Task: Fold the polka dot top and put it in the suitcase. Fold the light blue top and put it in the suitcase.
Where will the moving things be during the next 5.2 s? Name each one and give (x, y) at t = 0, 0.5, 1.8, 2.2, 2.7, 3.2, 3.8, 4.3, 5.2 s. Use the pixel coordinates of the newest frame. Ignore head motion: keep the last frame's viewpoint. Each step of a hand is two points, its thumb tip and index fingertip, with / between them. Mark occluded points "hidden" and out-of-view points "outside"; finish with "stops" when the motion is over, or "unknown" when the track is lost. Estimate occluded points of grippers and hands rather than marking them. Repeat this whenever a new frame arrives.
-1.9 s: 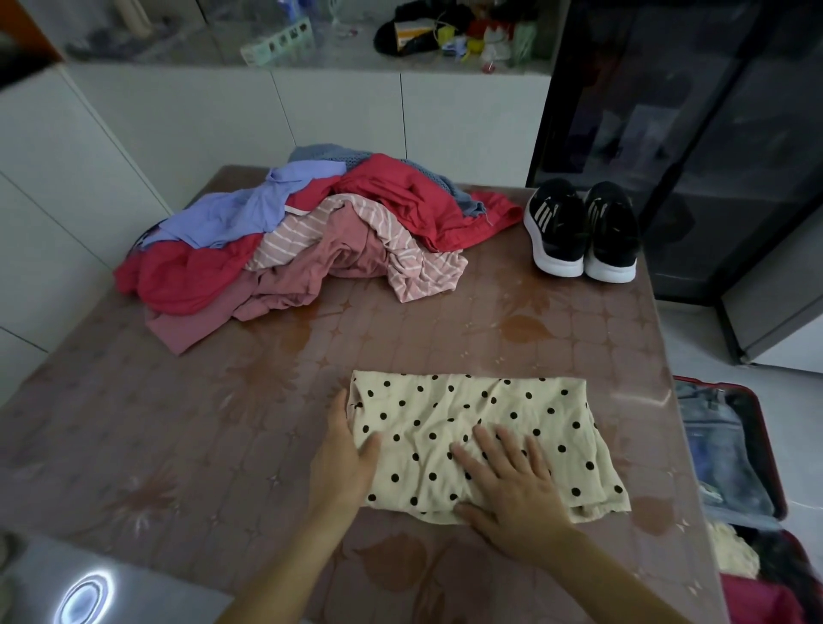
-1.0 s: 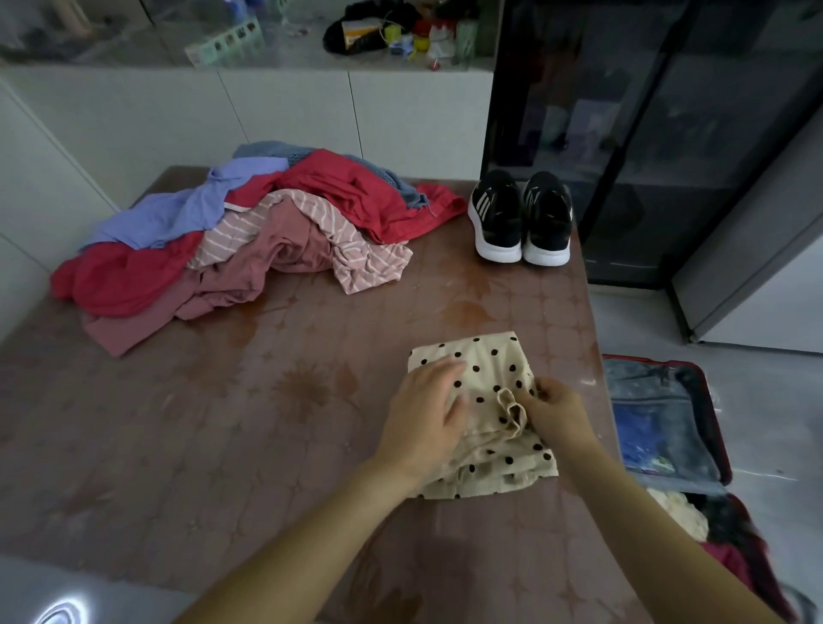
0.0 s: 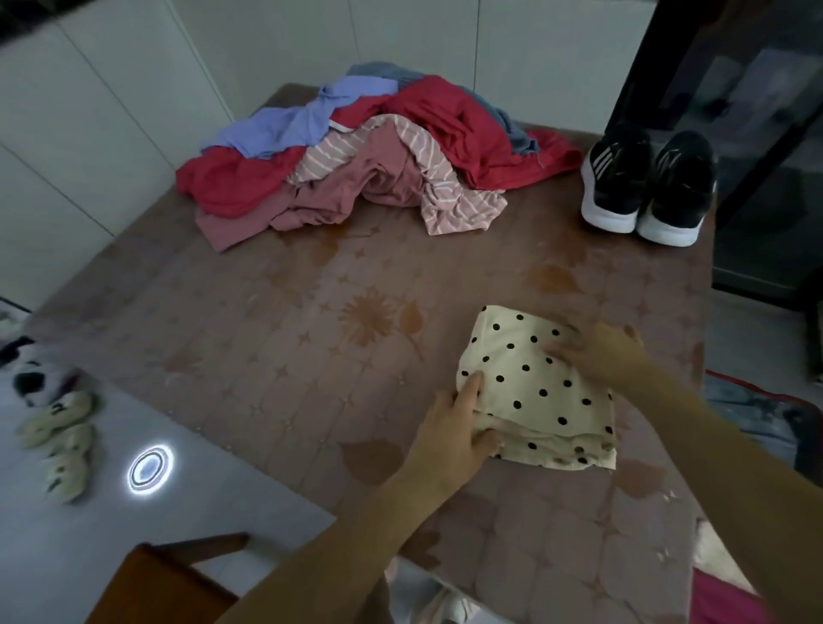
cream polka dot top: (536, 389) (491, 430) outside outside outside outside (593, 614) (612, 612) outside
left hand: (497, 430)/(479, 370) (433, 362)/(428, 358) outside/(637, 576) outside outside outside/(635, 593) (576, 611)/(569, 587) outside outside
right hand: (544, 339)/(554, 314) (526, 436)/(559, 452) outside outside outside outside outside/(605, 615) outside outside

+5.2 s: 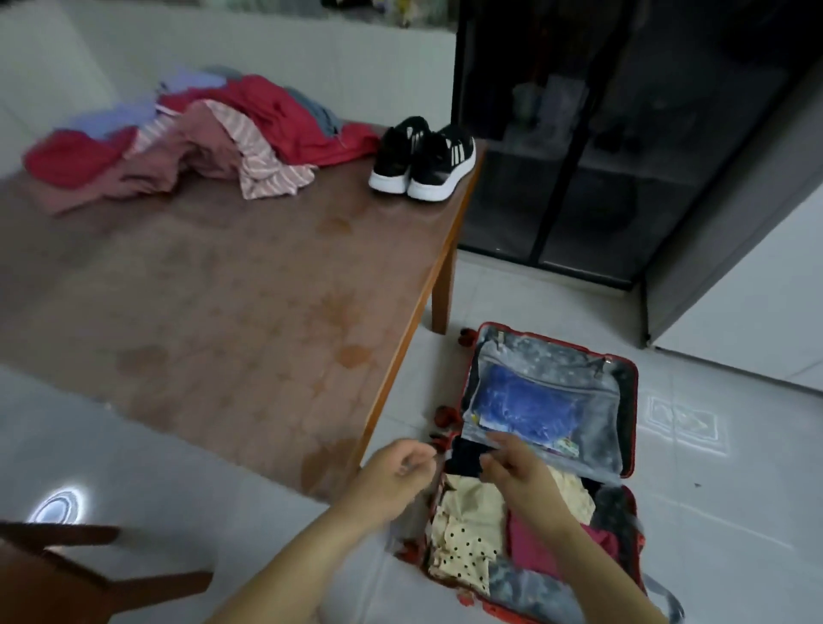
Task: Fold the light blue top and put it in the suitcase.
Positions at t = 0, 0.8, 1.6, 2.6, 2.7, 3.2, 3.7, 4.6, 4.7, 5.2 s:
light blue polo top: (125, 115) (125, 115) (125, 115) (139, 137) (141, 161) (200, 261) (254, 275) (289, 266) (295, 269) (286, 271)
left hand: (433, 460)/(436, 449) (115, 270)/(121, 256) (138, 122)/(138, 122) (160, 172)/(178, 190) (174, 203)/(186, 218) (225, 247)/(240, 216) (262, 172)/(265, 181) (361, 180)/(349, 192) (372, 173)/(356, 189) (332, 223)/(334, 221)
right hand: (483, 461)/(482, 439) (239, 291)/(248, 269) (183, 145)/(185, 128) (193, 153)/(190, 167) (208, 189)/(212, 196) (294, 254)/(279, 257) (357, 265)/(378, 261) (406, 234)/(407, 248) (409, 222)/(413, 242) (402, 238)/(407, 245)

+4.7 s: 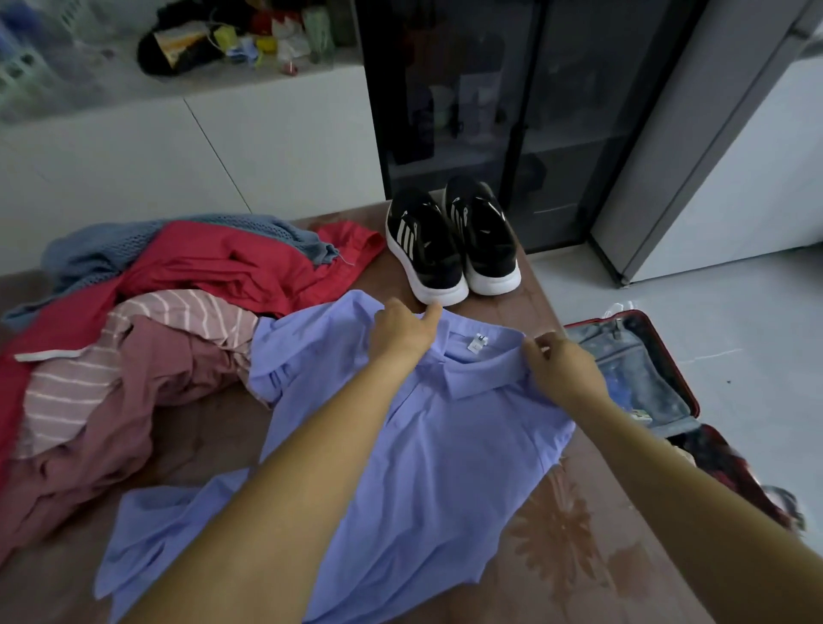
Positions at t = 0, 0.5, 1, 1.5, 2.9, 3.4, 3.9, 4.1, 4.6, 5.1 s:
light blue polo top: (405, 470) (389, 477) (386, 463) (371, 464) (359, 491) (345, 570) (362, 588) (354, 564) (338, 593) (324, 609)
left hand: (436, 296)/(401, 315) (412, 380)/(413, 377) (399, 330)/(395, 311) (256, 499)/(243, 468) outside outside outside outside/(113, 603) (159, 617)/outside outside
right hand: (527, 337)/(533, 355) (516, 356)/(519, 359) (517, 335)/(515, 337) (386, 605)/(392, 569) outside outside outside outside outside outside

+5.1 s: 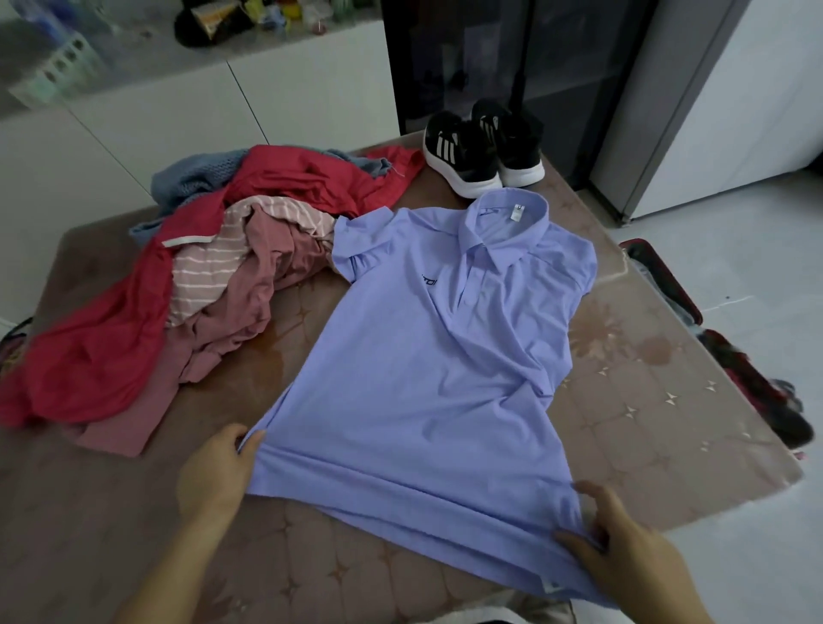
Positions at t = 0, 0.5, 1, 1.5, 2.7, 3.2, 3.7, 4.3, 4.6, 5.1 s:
light blue polo top: (435, 380) (436, 382) (444, 353) (436, 342) (455, 357) (466, 358) (472, 335) (446, 353) (459, 361) (477, 364)
left hand: (256, 430)/(248, 445) (492, 393)/(477, 372) (585, 390)/(552, 355) (528, 368)/(526, 371) (509, 350)/(481, 339) (428, 244)/(425, 227) (401, 199)/(397, 191) (578, 512)/(532, 492) (529, 538)/(529, 535) (521, 542)/(537, 567)
right hand: (550, 537)/(574, 486) (596, 368)/(592, 368) (600, 262)/(604, 244) (575, 285)/(607, 282) (618, 278)/(633, 274) (561, 241)/(571, 242) (568, 220)/(568, 223) (593, 374)/(614, 364) (646, 347)/(631, 348) (674, 323)/(688, 325)

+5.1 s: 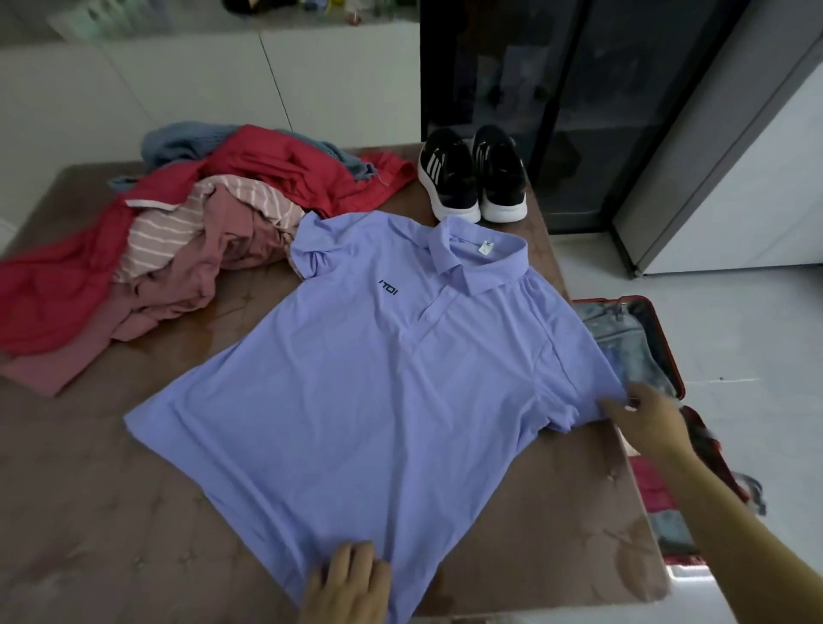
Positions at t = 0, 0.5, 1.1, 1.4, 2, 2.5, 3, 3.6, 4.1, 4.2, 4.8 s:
light blue polo top: (386, 392) (390, 378) (385, 370) (381, 373) (382, 374) (382, 371) (377, 370) (374, 370) (370, 371) (367, 369) (357, 375)
left hand: (371, 579)/(377, 608) (347, 574)/(351, 530) (318, 519)/(292, 504) (304, 518)/(311, 510) (320, 557)/(295, 528) (303, 499)/(282, 530) (296, 551)/(279, 579) (220, 492)/(199, 522) (268, 499)/(249, 465) (251, 460)/(231, 437) (182, 399)/(178, 408)
right hand: (601, 400)/(617, 405) (587, 335)/(593, 322) (556, 319)/(540, 302) (530, 322)/(506, 300) (527, 314)/(547, 306) (552, 322)/(541, 292) (493, 304)/(493, 281) (348, 531)/(335, 516) (374, 504)/(344, 470) (381, 449)/(359, 426) (316, 221)/(317, 216)

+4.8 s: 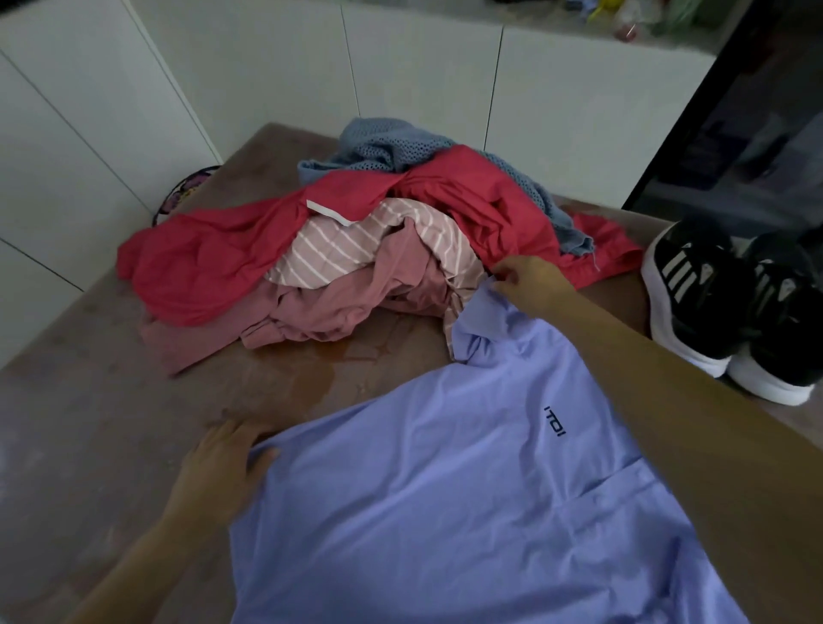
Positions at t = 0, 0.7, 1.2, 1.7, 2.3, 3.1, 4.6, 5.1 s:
light blue polo top: (469, 508) (478, 520) (531, 565) (532, 554) (524, 562) (508, 564) (525, 594) (529, 590)
left hand: (276, 445)/(269, 439) (240, 455)/(248, 456) (293, 589)/(290, 566) (316, 584)/(311, 524) (268, 600)/(323, 529) (247, 532)/(260, 548) (427, 543)/(448, 477) (336, 583)/(404, 531)
right hand: (492, 284)/(493, 275) (622, 307)/(626, 302) (671, 391)/(652, 388) (599, 501)/(590, 484) outside outside outside outside

